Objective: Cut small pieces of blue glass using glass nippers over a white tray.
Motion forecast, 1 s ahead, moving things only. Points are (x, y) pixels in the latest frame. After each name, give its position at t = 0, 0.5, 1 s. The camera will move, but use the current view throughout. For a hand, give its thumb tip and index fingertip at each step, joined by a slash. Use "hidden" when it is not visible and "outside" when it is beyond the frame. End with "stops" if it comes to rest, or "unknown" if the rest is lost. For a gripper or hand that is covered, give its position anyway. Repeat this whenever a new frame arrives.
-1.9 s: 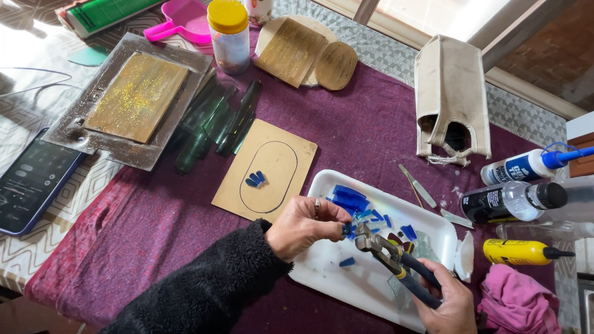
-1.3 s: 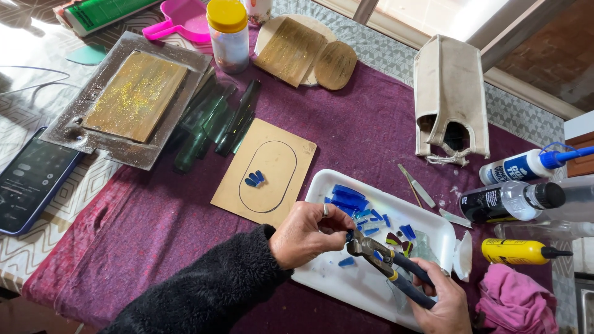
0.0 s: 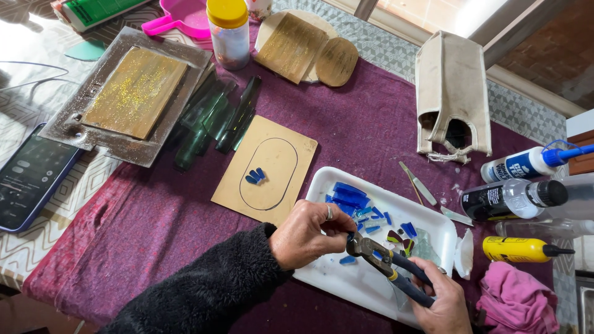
glass nippers with black and yellow handles: (387, 260) (387, 259) (404, 255)
small blue glass piece: (351, 236) (351, 233) (348, 222)
left hand: (346, 240)/(352, 230) (348, 238)/(353, 228) (341, 222)/(350, 214)

